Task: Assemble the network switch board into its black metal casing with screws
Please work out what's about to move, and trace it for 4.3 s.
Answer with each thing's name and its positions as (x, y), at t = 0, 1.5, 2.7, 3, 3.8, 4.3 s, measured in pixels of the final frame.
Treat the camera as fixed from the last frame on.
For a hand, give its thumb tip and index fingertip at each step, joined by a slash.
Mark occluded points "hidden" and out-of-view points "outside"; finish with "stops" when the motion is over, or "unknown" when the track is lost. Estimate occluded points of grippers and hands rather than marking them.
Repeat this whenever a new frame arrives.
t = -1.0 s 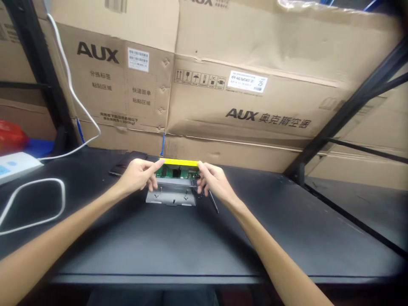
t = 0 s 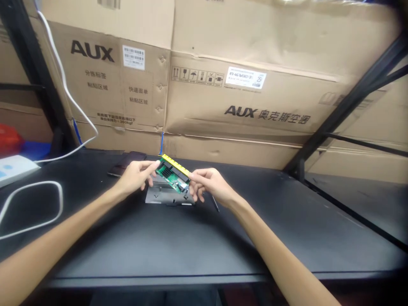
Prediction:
green circuit board with yellow ports: (174, 173) (175, 176) (176, 180) (177, 177) (168, 178) (165, 181)
left hand: (163, 163)/(158, 175) (162, 167)/(149, 181) (166, 186)/(160, 189) (166, 179)/(162, 182) (159, 167)/(157, 168) (161, 169)/(160, 172)
right hand: (188, 173)/(193, 188) (191, 168)/(198, 182) (193, 166)/(194, 177) (194, 165)/(198, 178) (184, 175)/(189, 189) (178, 182)/(181, 198)

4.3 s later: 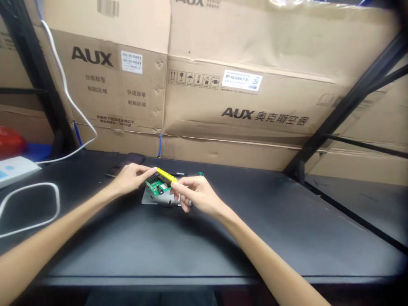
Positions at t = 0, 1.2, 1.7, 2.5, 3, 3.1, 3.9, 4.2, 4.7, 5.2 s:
green circuit board with yellow ports: (161, 182) (166, 174) (169, 175) (170, 175) (171, 174) (171, 175) (171, 178) (172, 172) (172, 165) (173, 166)
left hand: (158, 170)/(157, 173) (156, 166)/(150, 172) (158, 170)/(146, 179) (158, 172)/(148, 183) (157, 170)/(149, 182) (157, 172)/(150, 182) (159, 174)/(150, 189) (158, 169)/(156, 181) (156, 167)/(158, 163) (156, 170)/(159, 161)
right hand: (172, 183)/(175, 199) (184, 171)/(186, 179) (188, 169)/(188, 178) (189, 169)/(188, 173) (191, 168)/(190, 174) (191, 168)/(190, 176) (190, 168)/(193, 179) (191, 167)/(190, 175) (189, 169)/(190, 165) (191, 169)/(192, 163)

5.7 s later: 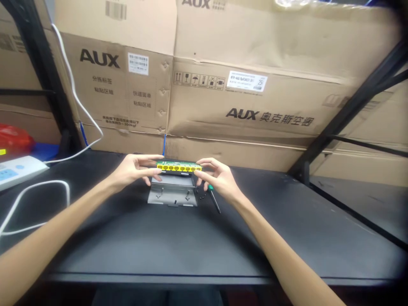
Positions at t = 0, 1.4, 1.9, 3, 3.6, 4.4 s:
green circuit board with yellow ports: (178, 167) (178, 177) (177, 190) (177, 197) stops
green and black screwdriver: (212, 193) (212, 193) (212, 193) (209, 186) (213, 176) (216, 169)
left hand: (163, 172)/(164, 158) (161, 185)/(164, 167) (160, 199)/(164, 182) (165, 208)/(168, 187) (177, 203)/(179, 180) (182, 185)/(183, 183)
right hand: (196, 172)/(196, 164) (194, 189)/(193, 172) (193, 205)/(193, 185) (205, 176)/(210, 167) (207, 170)/(209, 163) (214, 160)/(222, 151)

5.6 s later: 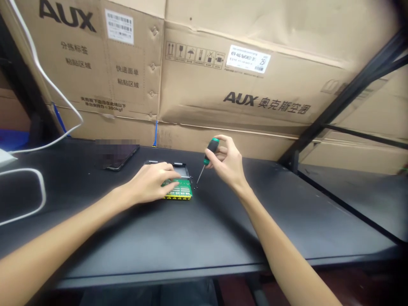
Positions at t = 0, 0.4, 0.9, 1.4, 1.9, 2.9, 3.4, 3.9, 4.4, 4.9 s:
green and black screwdriver: (208, 158) (212, 155) (206, 156) (207, 155) (208, 154) (178, 152) (174, 157) (176, 157) stops
left hand: (175, 181)/(180, 180) (180, 185)/(181, 182) (187, 190)/(185, 190) (185, 187)/(185, 190) (184, 186)/(182, 190) (174, 182)/(171, 184) (173, 185)/(170, 187) (174, 187)/(171, 187) (172, 186)/(169, 190) (174, 183)/(174, 186)
right hand: (205, 150)/(213, 139) (209, 146)/(219, 137) (209, 144)/(217, 137) (212, 143)/(220, 135) (213, 143)/(221, 133) (173, 151)/(178, 128) (170, 155)/(173, 132) (166, 157)/(175, 128) (172, 150)/(169, 137) (167, 154)/(173, 132)

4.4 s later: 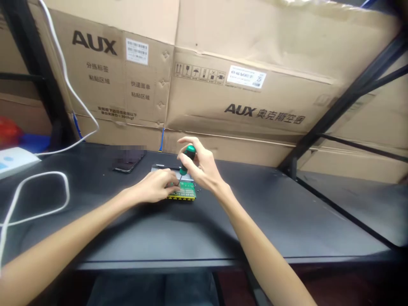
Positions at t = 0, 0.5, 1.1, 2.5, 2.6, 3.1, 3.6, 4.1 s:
left hand: (179, 187)/(175, 191) (181, 185)/(180, 187) (180, 185)/(182, 186) (179, 184)/(179, 186) (179, 184)/(179, 187) (183, 182)/(182, 186) stops
right hand: (181, 155)/(178, 144) (176, 159)/(182, 140) (175, 163)/(180, 139) (176, 168)/(179, 138) (178, 166)/(178, 139) (178, 166)/(180, 139) (179, 168)/(181, 138) (180, 166)/(185, 134)

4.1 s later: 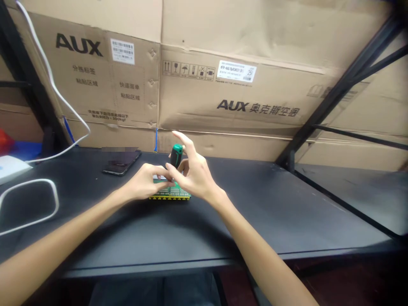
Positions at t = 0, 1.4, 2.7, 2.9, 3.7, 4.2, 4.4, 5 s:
green and black screwdriver: (175, 162) (174, 161) (193, 152) (201, 156) (194, 162) (196, 153) stops
left hand: (173, 183)/(174, 184) (174, 181)/(175, 181) (175, 189)/(179, 179) (176, 200)/(179, 182) (176, 203)/(179, 181) (178, 190)/(178, 182) (178, 190)/(177, 187) (178, 186)/(176, 189)
right hand: (171, 166)/(173, 133) (169, 165)/(168, 145) (189, 153)/(190, 131) (199, 155)/(197, 136) (193, 160)/(191, 142) (193, 150)/(199, 131) (190, 151)/(196, 132) (188, 150)/(196, 130)

